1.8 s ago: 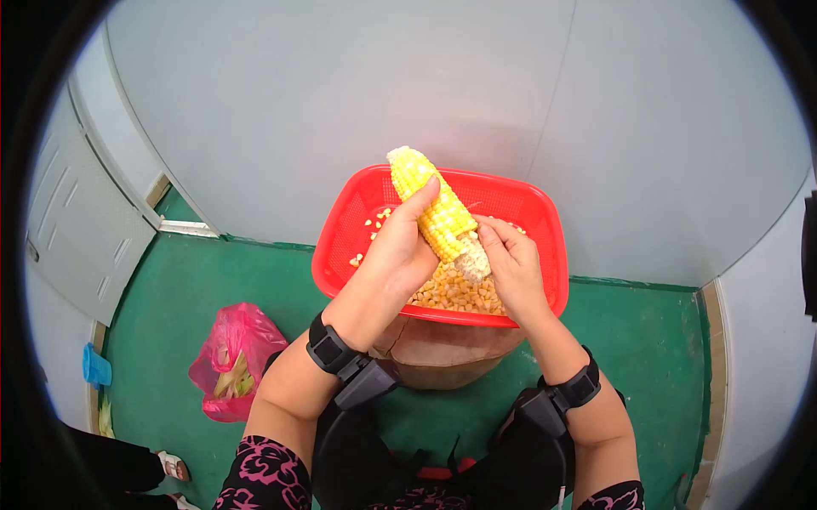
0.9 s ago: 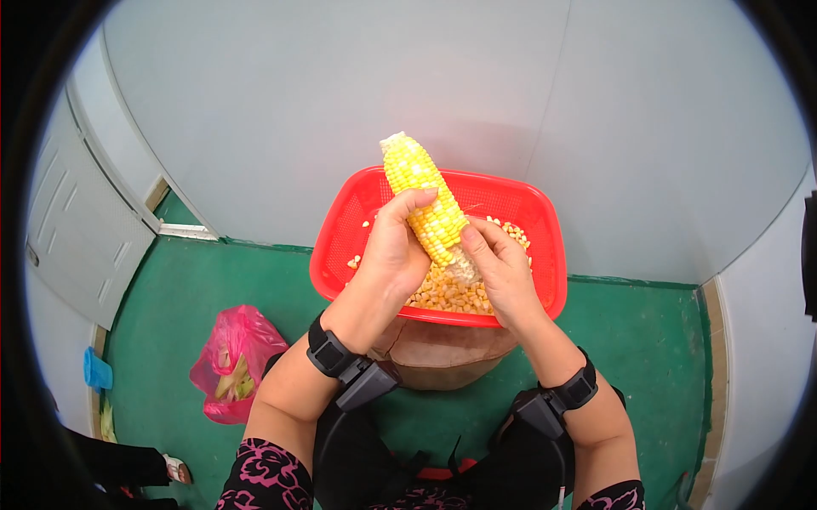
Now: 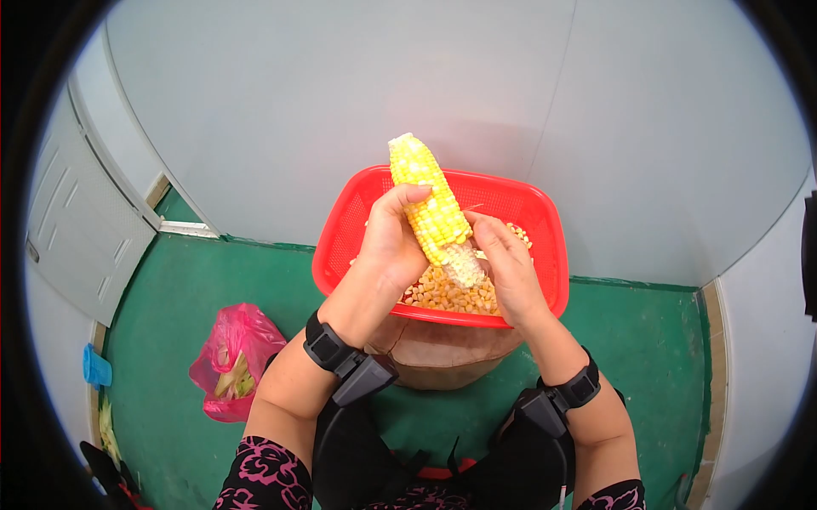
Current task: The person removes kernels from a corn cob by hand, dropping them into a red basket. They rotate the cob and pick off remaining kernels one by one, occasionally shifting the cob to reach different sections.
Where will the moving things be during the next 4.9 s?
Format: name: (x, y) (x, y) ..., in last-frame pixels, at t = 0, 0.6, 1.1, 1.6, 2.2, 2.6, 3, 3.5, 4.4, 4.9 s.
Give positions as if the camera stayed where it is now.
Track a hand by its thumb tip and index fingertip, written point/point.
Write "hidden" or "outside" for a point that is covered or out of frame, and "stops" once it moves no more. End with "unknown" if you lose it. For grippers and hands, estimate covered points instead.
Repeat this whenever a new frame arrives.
left hand: (423, 186)/(435, 178) (425, 189)/(431, 177) (427, 184)/(425, 179) (398, 167)/(423, 177) (416, 176)/(409, 178) (418, 179)/(404, 182) (416, 177)/(402, 179) (418, 178)/(408, 181) (409, 176)/(414, 177) (420, 178)/(415, 176)
right hand: (477, 224)/(459, 215) (451, 249)/(470, 206) (460, 249)/(471, 242) (456, 240)/(463, 215) (453, 252)/(465, 233) (453, 250)/(470, 220) (450, 252)/(459, 229) (454, 250)/(465, 233) (442, 255)/(467, 215) (454, 254)/(467, 232)

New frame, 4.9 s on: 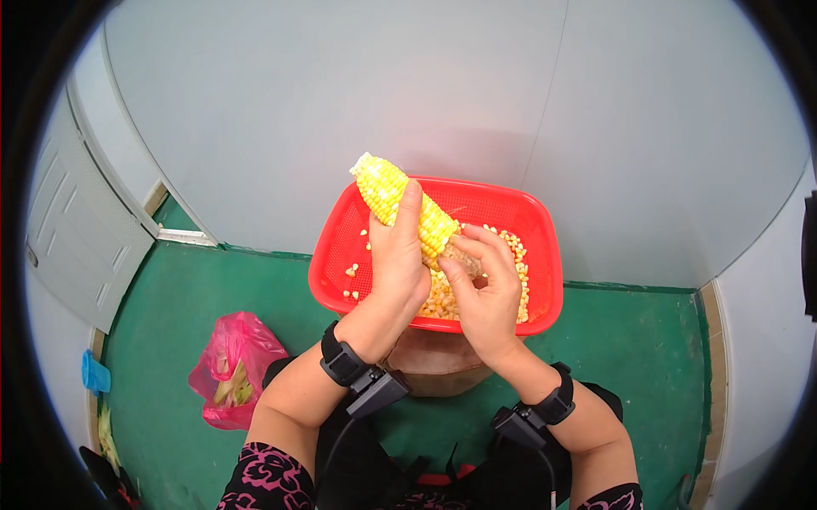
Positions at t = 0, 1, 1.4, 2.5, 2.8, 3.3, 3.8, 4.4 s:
left hand: (412, 187)/(407, 186) (408, 193)/(397, 182) (405, 190)/(403, 188) (413, 188)/(400, 184) (415, 186)/(399, 185) (417, 197)/(414, 191) (417, 179)/(411, 178) (417, 189)/(424, 189)
right hand: (445, 262)/(458, 240) (442, 261)/(453, 229) (451, 260)/(466, 230) (442, 265)/(449, 235) (443, 267)/(454, 238) (456, 251)/(456, 246) (456, 245)/(456, 236) (462, 242)/(453, 247)

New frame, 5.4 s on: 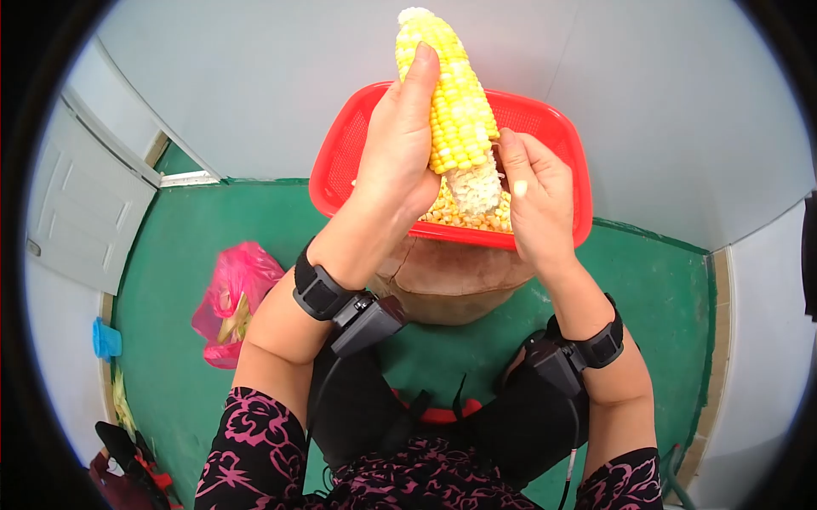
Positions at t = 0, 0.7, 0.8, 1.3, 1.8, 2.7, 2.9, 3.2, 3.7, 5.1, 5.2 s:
yellow corn cob: (451, 110) (428, 98) (425, 97) (413, 91) (407, 75) (435, 113) (442, 112) (442, 109) (439, 102) (444, 103) (438, 99)

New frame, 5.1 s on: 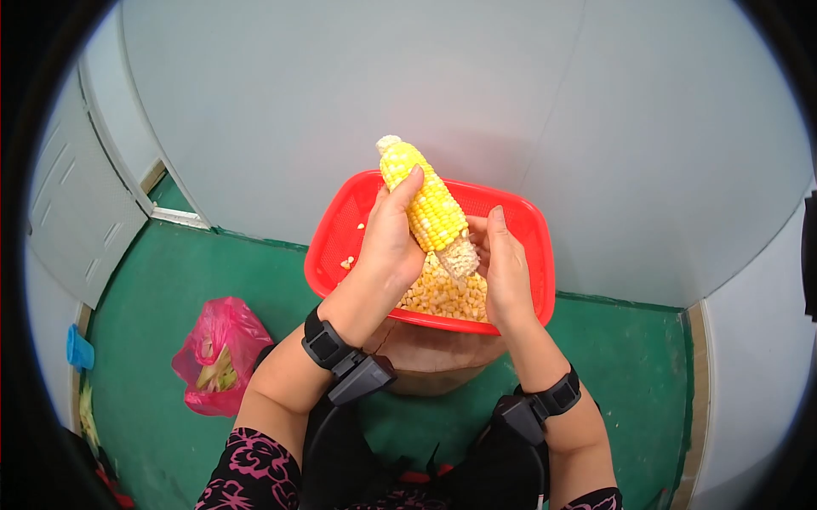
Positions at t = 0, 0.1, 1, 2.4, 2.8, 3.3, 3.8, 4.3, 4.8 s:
yellow corn cob: (429, 207) (424, 202) (423, 201) (425, 202) (433, 213) (445, 198) (471, 128) (501, 136) (521, 147)
left hand: (412, 168)/(423, 171) (408, 166)/(416, 168) (409, 158)/(424, 166) (409, 163)/(414, 164) (415, 171)/(426, 173) (425, 175)/(408, 179) (441, 231)/(432, 194) (481, 222)/(467, 190) (502, 224)/(503, 180)
right hand: (486, 215)/(463, 220) (469, 220)/(459, 221) (457, 230)/(453, 217) (475, 218)/(455, 216) (481, 226)/(458, 225) (489, 229)/(472, 221) (479, 167)/(493, 157) (522, 198)/(530, 182) (576, 206)/(556, 203)

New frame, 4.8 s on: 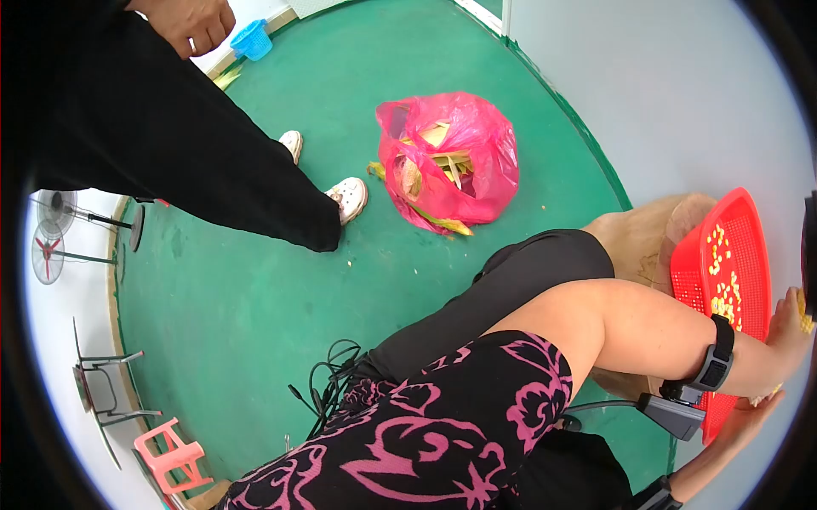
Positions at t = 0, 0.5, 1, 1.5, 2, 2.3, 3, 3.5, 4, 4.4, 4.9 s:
yellow corn cob: hidden (782, 337) (786, 330) (791, 325) (778, 320) (772, 319) (773, 317) (779, 314) (774, 318) (774, 311) (779, 312)
left hand: (761, 354)/(787, 335) (790, 326)/(771, 278) (798, 334)/(797, 295) (804, 310)/(800, 308) (798, 302)/(790, 299) (795, 291)/(787, 300) (796, 298)/(790, 296) (797, 286)/(792, 287) (794, 290)/(789, 294) (792, 286)/(787, 285) (801, 316)/(795, 291)
right hand: (773, 395)/(770, 375) (776, 389)/(767, 368) (770, 382)/(766, 361) (779, 371)/(787, 347) (775, 367)/(775, 336) (771, 363)/(768, 337) (772, 362)/(768, 338) (778, 363)/(778, 338) (775, 366)/(775, 344) (770, 358)/(772, 343) (768, 357)/(768, 335)

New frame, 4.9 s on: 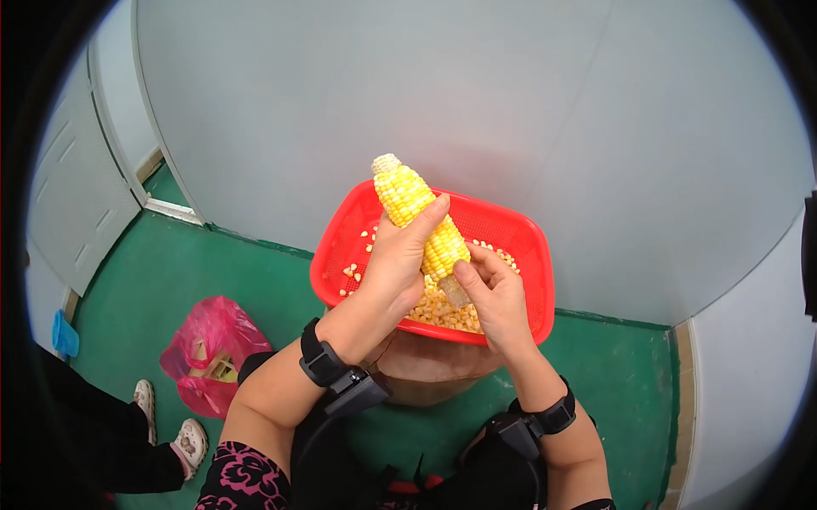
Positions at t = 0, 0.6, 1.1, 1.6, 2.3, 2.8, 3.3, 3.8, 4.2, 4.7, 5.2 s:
yellow corn cob: (424, 229) (421, 239) (427, 232) (458, 218) (476, 202) (447, 225) (448, 225) (438, 221) (446, 224) (443, 217) (438, 220)
left hand: (442, 199)/(427, 193) (429, 197)/(426, 199) (421, 197)/(427, 197) (465, 211)/(438, 215) (489, 202)/(454, 205) (444, 201)/(448, 198) (446, 200)/(450, 200) (438, 199)/(437, 199) (455, 205)/(446, 201) (449, 209)/(439, 190) (445, 210)/(437, 193)
right hand: (457, 262)/(456, 243) (461, 265)/(449, 249) (469, 260)/(473, 255) (508, 247)/(507, 226) (513, 244)/(512, 228) (480, 259)/(496, 226) (485, 256)/(497, 245) (482, 253)/(495, 239) (491, 251)/(493, 246) (499, 235)/(501, 226) (481, 245)/(478, 226)

